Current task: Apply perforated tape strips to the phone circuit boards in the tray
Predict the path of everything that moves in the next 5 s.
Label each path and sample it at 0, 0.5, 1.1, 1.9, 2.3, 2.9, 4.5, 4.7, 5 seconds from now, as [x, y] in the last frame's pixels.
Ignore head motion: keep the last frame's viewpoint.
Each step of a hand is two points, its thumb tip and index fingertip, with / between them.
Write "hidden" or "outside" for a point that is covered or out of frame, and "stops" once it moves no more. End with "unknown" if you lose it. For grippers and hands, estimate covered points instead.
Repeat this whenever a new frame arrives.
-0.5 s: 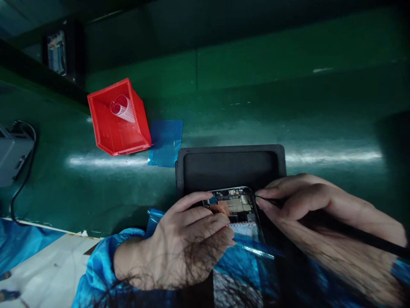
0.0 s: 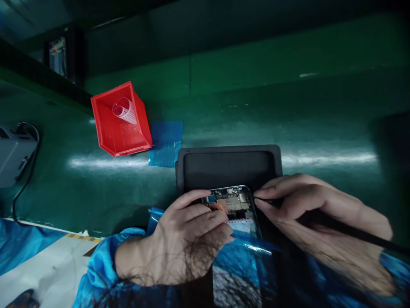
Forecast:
black tweezers: [333, 225] [364, 252] [407, 289] outside [339, 286] [314, 277] hidden [338, 264] [340, 257]
perforated tape sheet with blue film: [237, 257] [243, 264] [245, 263] [246, 263] [244, 266] [247, 260] [244, 258] stops
left hand: [225, 239]/[236, 231] [225, 235]/[238, 231] [225, 236]/[239, 231] [224, 235]/[237, 229] [224, 240]/[237, 231] [231, 245]/[245, 237] [222, 238]/[241, 230] stops

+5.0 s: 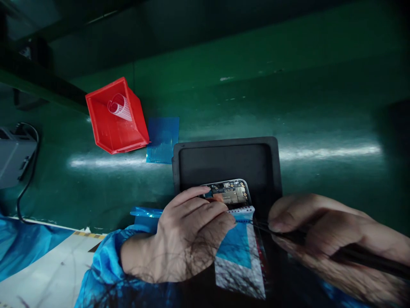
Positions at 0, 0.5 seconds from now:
right hand: [309, 256]/[322, 262] [327, 257]/[319, 261]

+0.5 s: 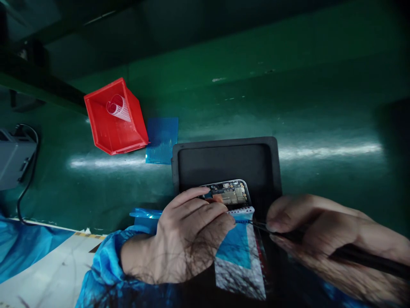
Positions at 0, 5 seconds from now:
left hand: [216, 233]/[235, 226] [225, 232]/[238, 224]

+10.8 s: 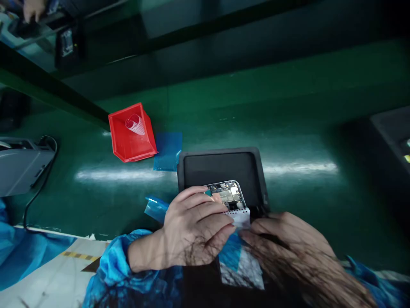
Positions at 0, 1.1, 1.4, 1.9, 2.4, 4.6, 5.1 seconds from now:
black tweezers: [282, 246] [304, 100] [309, 71] [300, 73] [268, 202] [284, 217] [276, 200]
perforated tape sheet with blue film: [237, 250] [169, 257] [177, 250] [221, 244] [228, 249] [222, 229] [225, 225]
black foam tray: [222, 192] [244, 182] [243, 105] [219, 56] stops
open phone frame with circuit board: [227, 199] [254, 202] [249, 105] [221, 59] stops
open phone frame with circuit board: hidden hidden [223, 222] [223, 222] [227, 195] [220, 191] [219, 189]
left hand: [228, 233]/[236, 224] [147, 238]/[165, 233] [160, 237]/[172, 231] [213, 228]/[214, 211] [229, 235]/[232, 226] [208, 219]/[219, 209] [216, 217]/[220, 207]
right hand: [261, 246]/[248, 233] [326, 160]/[310, 147] [304, 66]/[294, 61] [279, 83]/[271, 72] [246, 192]/[232, 177] [263, 223]/[270, 224] [254, 212]/[262, 203]

